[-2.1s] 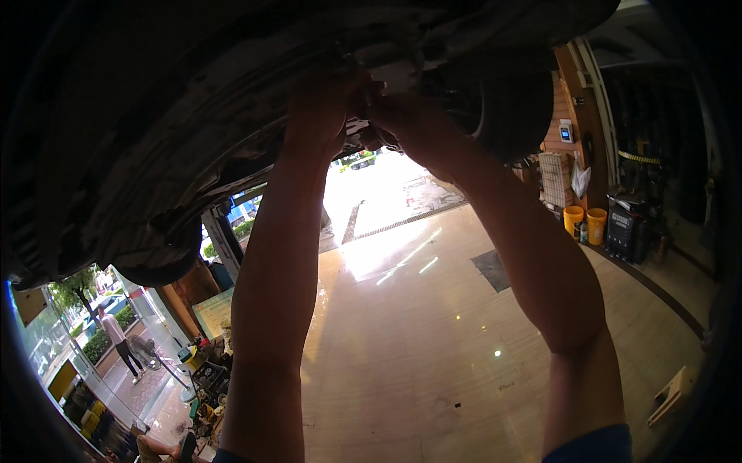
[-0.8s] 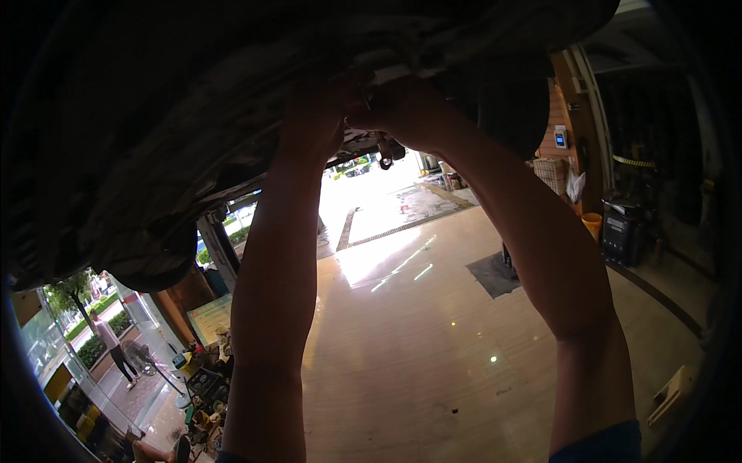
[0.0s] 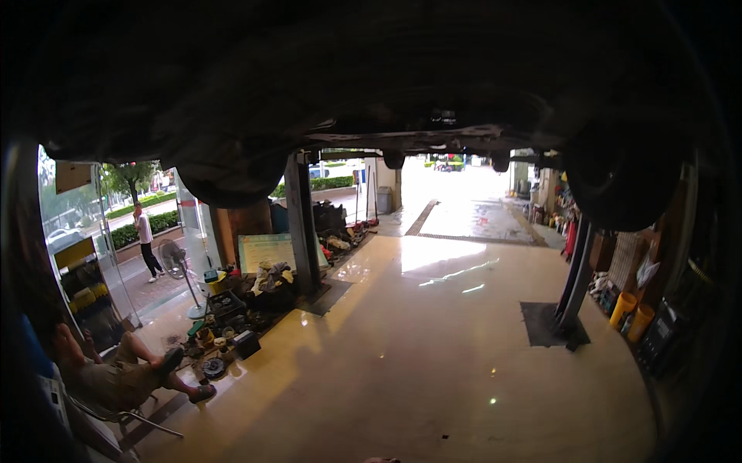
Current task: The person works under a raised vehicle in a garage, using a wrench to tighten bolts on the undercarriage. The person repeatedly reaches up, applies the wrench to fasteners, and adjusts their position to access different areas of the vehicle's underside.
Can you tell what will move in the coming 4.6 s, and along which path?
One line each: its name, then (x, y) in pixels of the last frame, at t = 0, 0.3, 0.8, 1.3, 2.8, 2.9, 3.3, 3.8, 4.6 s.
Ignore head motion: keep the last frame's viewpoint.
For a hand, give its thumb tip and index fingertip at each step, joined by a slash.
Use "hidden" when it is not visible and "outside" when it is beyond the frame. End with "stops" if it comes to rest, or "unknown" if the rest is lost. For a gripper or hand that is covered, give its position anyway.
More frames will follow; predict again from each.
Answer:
L-shaped metal socket wrench: (423, 410) (379, 443) (334, 156) (307, 116) hidden hidden hidden (301, 141) (321, 120)
left hand: (390, 452)/(401, 455) (312, 409)/(319, 409) (319, 169)/(324, 167) (315, 79)/(310, 97) (309, 88)/(308, 72) (316, 87)/(314, 71) (320, 105)/(322, 79) (305, 84)/(318, 103) (315, 76)/(323, 101)
right hand: outside (390, 450)/(386, 455) (343, 192)/(328, 195) (316, 120)/(293, 150) (308, 150)/(313, 123) (307, 150)/(312, 123) (310, 155)/(323, 141) (305, 152)/(273, 163) (334, 146)/(334, 130)

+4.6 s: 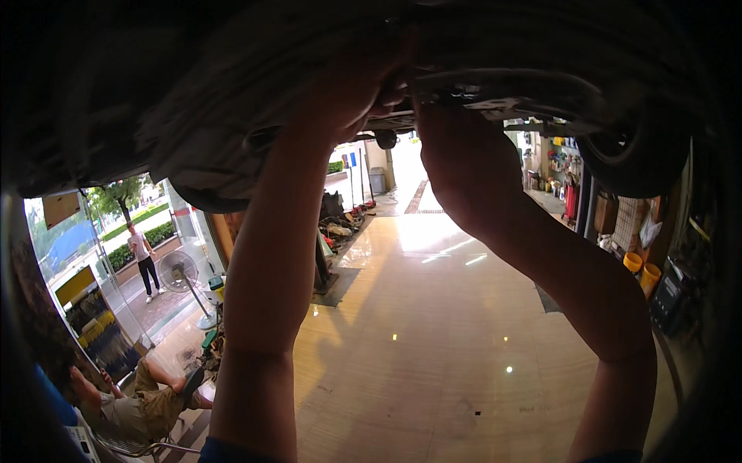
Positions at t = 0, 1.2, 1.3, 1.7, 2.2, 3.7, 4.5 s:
L-shaped metal socket wrench: (414, 100) (423, 113) (428, 113) (421, 110) (419, 79) (402, 98) (384, 137)
left hand: (409, 39)/(415, 74) (412, 35)/(433, 63) (415, 36)/(437, 64) (396, 82)/(410, 98) (382, 57)/(372, 76) (355, 66)/(397, 60) (348, 62)/(373, 76)
right hand: (430, 134)/(429, 114) (470, 132)/(439, 145) (476, 133)/(448, 150) (412, 127)/(393, 142) (434, 143)/(443, 129) (427, 82)/(375, 106) (375, 81)/(351, 95)

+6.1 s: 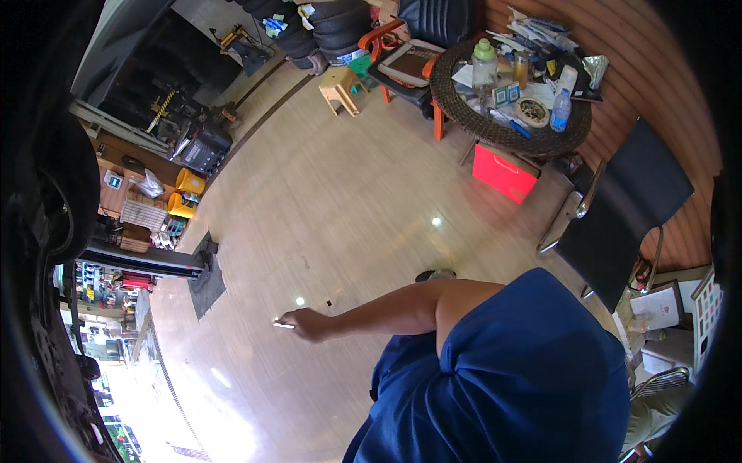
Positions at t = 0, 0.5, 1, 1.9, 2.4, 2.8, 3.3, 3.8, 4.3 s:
L-shaped metal socket wrench: (284, 324) (222, 296) hidden hidden hidden hidden hidden hidden hidden
right hand: (292, 326)/(278, 323) (241, 313)/(223, 304) unknown

